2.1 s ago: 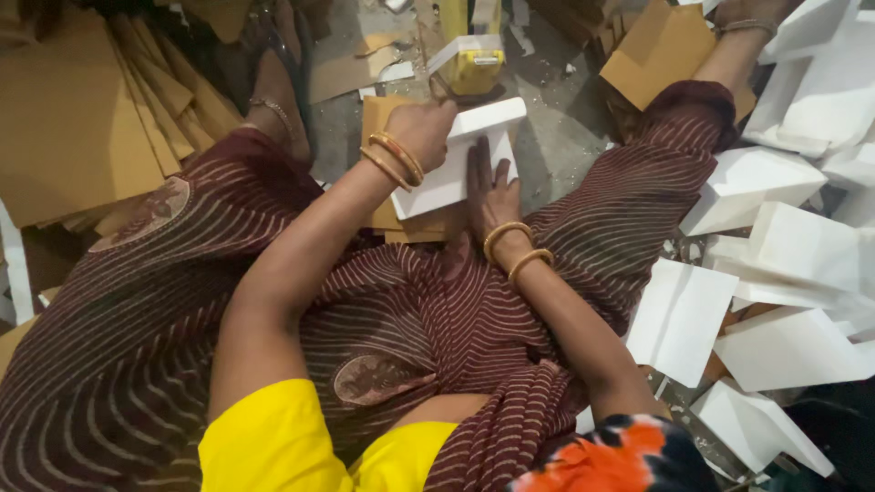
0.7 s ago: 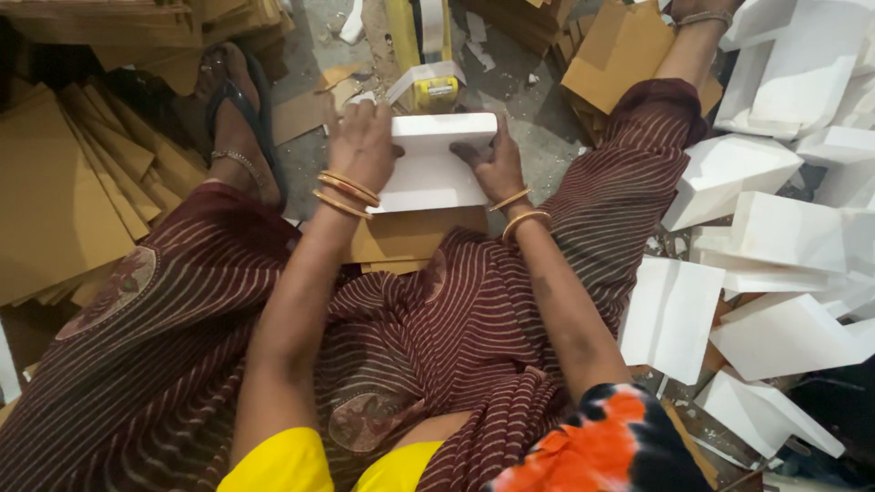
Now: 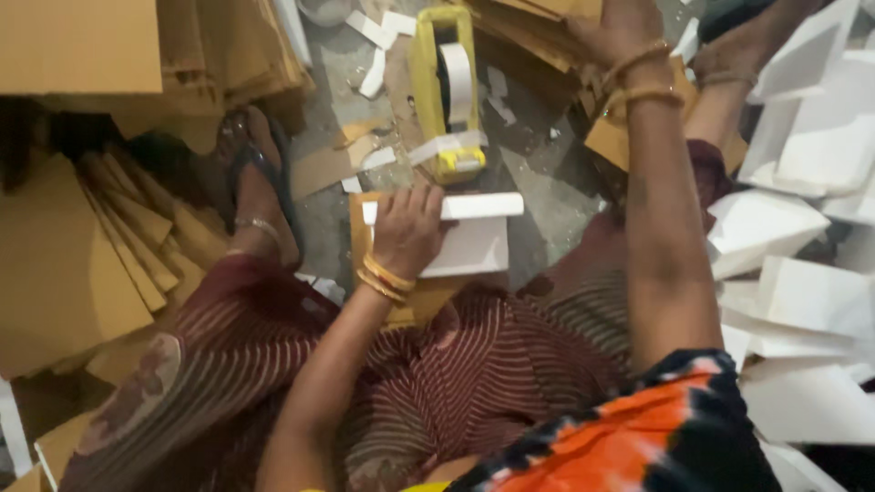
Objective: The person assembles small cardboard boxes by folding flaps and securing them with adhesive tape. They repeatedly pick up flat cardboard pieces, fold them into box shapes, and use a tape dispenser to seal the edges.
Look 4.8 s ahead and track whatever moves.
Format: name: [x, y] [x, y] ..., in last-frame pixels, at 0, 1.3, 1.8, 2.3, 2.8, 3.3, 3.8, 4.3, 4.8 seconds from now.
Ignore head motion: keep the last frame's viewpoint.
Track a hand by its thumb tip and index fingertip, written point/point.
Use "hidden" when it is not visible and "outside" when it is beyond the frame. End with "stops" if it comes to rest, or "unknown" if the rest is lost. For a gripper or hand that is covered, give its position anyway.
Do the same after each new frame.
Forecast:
white L-shaped foam piece: [458, 230] [454, 235] [458, 234] [455, 228] [457, 209] [445, 195] [444, 201] [433, 193] [439, 197]
creased brown cardboard sheet: [554, 7] outside [525, 82] [487, 179] [445, 287] [422, 248] [448, 244] stops
left hand: [458, 222]/[437, 190] [455, 227]/[441, 196] [455, 225]/[441, 195] [454, 218]/[439, 187] [447, 205]/[436, 173] [460, 217]/[437, 160] [423, 217]/[427, 187] [416, 206]/[418, 184] [422, 209]/[424, 190]
right hand: [569, 19]/[596, 4] [591, 55]/outside unknown

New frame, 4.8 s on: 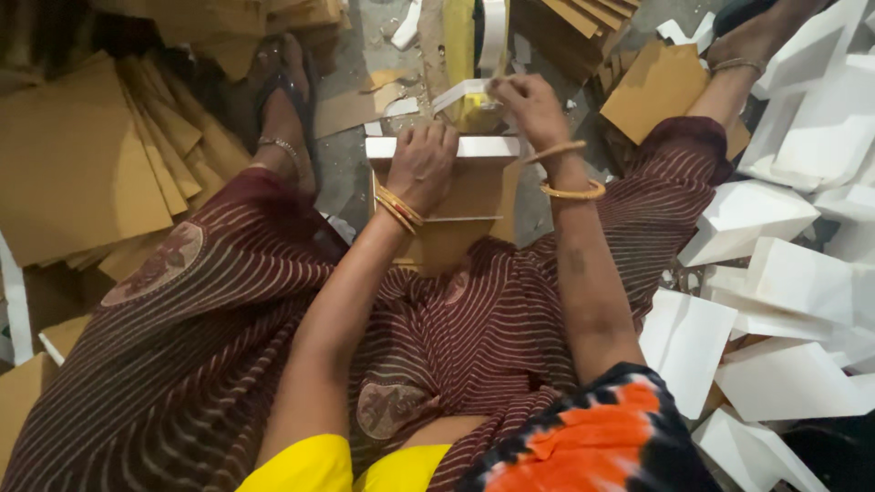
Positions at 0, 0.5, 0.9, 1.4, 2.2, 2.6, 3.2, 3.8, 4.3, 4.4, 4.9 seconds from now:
white L-shaped foam piece: [462, 148] [462, 145] [464, 148] [464, 146] [467, 146] [502, 151] [533, 151] [533, 136] [513, 140] [514, 143] [510, 156]
creased brown cardboard sheet: [465, 189] [463, 187] [464, 192] [462, 188] [462, 191] [488, 191] [509, 193] [530, 185] [498, 187] [499, 191] [502, 196]
left hand: [444, 158]/[448, 139] [442, 153]/[448, 134] [445, 153]/[450, 135] [447, 152]/[453, 135] [450, 153]/[456, 134] [420, 152]/[439, 133] [465, 149]/[467, 131] [494, 159]/[472, 131] [456, 169]/[460, 126] [457, 172]/[458, 122] [453, 166]/[458, 137]
right hand: [505, 88]/[495, 91] [496, 180]/[491, 181] [507, 167]/[512, 157] [495, 129]/[489, 133] [498, 158]/[502, 138] [559, 156]/[547, 125] [484, 162]/[479, 156] [488, 174]/[482, 172] [502, 133]/[509, 126] [492, 125]/[499, 125] [490, 136]/[488, 133]

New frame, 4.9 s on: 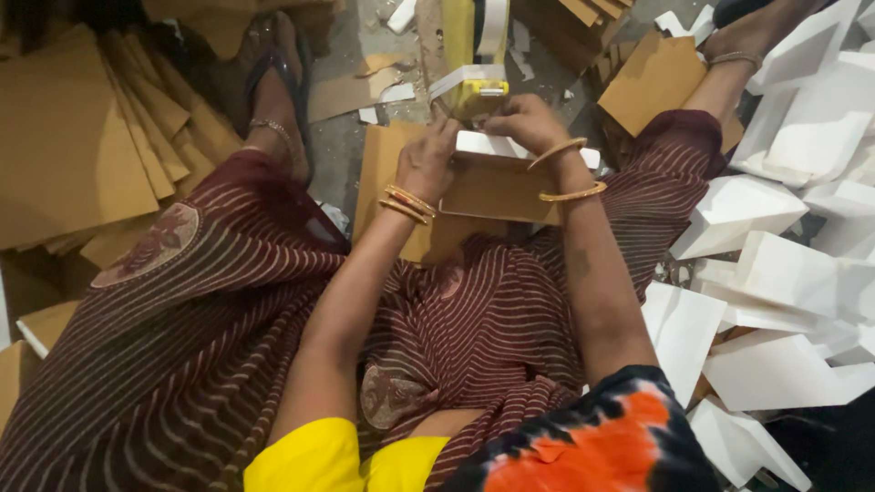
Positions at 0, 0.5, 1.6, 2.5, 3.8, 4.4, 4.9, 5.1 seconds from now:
white L-shaped foam piece: [509, 148] [511, 154] [436, 138] [449, 126] [467, 157] [495, 137] [503, 139] [523, 140]
creased brown cardboard sheet: [500, 189] [501, 197] [440, 180] [454, 171] [457, 198] [484, 177] [492, 180] [495, 182]
left hand: [451, 159]/[456, 129] [457, 164]/[455, 143] [426, 140]/[430, 109] [440, 139]/[449, 113] [456, 162]/[471, 137] [423, 141]/[440, 115] [430, 149]/[442, 127] [444, 141]/[455, 121]
right hand: [487, 128]/[486, 125] [511, 138]/[515, 128] [526, 119]/[523, 107] [491, 156]/[492, 155] [496, 144]/[490, 141] [550, 165]/[535, 132] [488, 76]/[489, 80] [486, 158]/[481, 153]

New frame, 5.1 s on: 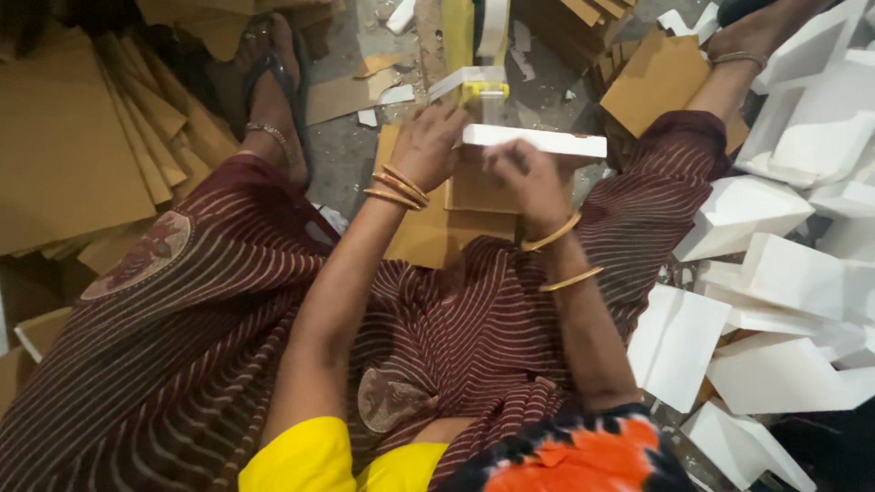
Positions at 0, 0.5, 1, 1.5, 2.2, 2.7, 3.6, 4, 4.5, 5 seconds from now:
white L-shaped foam piece: [533, 139] [537, 129] [525, 130] [515, 154] [517, 172] [512, 169] [525, 170] [694, 34] hidden hidden
creased brown cardboard sheet: [503, 182] [534, 174] [501, 176] [503, 193] [506, 214] [503, 215] [517, 212] [708, 99] hidden hidden
brown cardboard backing sheet: hidden hidden hidden hidden [400, 230] [400, 230] [400, 230] [400, 230] [400, 230] [590, 219]
left hand: [452, 139]/[463, 119] [478, 151]/[472, 117] [465, 156]/[466, 120] [445, 158]/[459, 139] [454, 168]/[470, 150] [459, 174]/[466, 144] [475, 180]/[476, 141] [471, 170]/[459, 147] [463, 186]/[460, 141] [455, 195]/[457, 136]
right hand: [495, 157]/[490, 151] [483, 165]/[476, 160] [514, 162]/[519, 118] [492, 123]/[490, 120] [511, 160]/[514, 148] [520, 197]/[518, 148] [570, 192]/[564, 159] [648, 148]/[670, 121] [535, 186]/[542, 135] [843, 257]/outside

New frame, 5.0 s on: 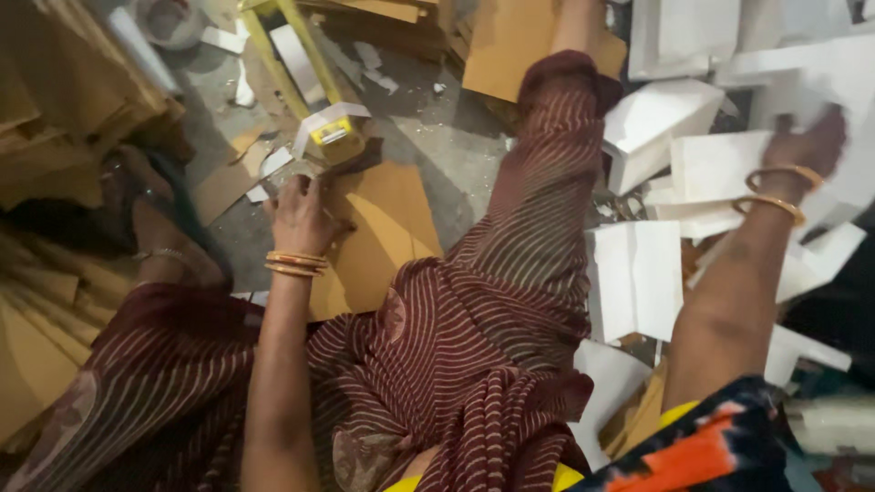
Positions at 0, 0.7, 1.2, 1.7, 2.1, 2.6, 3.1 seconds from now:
white L-shaped foam piece: [813, 96] [360, 243] [494, 167] [494, 174] [376, 250] [354, 238] [327, 225]
brown cardboard backing sheet: [372, 235] [195, 287] hidden [272, 319] [155, 321] [164, 343] hidden
left hand: [352, 230]/[324, 177] [319, 206]/[295, 182] [354, 246]/[329, 221] [346, 231]/[317, 211] [308, 206]/[293, 192] [366, 239]/[342, 205] [336, 205]/[327, 173]
right hand: [734, 127]/[805, 99] [443, 217]/[436, 207] [548, 191]/[539, 170] [544, 194]/[538, 176] [449, 216]/[443, 205] [422, 218]/[423, 209] [392, 203]/[413, 136]

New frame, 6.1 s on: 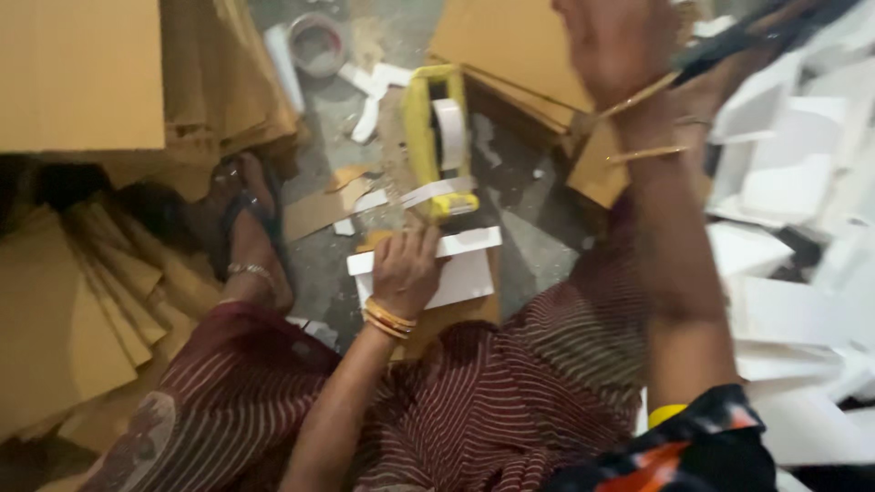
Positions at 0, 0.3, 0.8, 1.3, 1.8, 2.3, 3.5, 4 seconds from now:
white L-shaped foam piece: [440, 268] [451, 262] [455, 254] [432, 173] [444, 229] [428, 223] [417, 224] [414, 233]
creased brown cardboard sheet: [513, 41] [551, 49] [526, 59] [462, 279] [422, 283] [430, 268] [420, 263] [409, 272]
left hand: [448, 253]/[433, 224] [448, 250]/[439, 223] [451, 244]/[439, 212] [430, 236]/[428, 219] [433, 250]/[434, 218] [422, 239]/[421, 204] [396, 248]/[354, 217] [365, 259]/[353, 236]

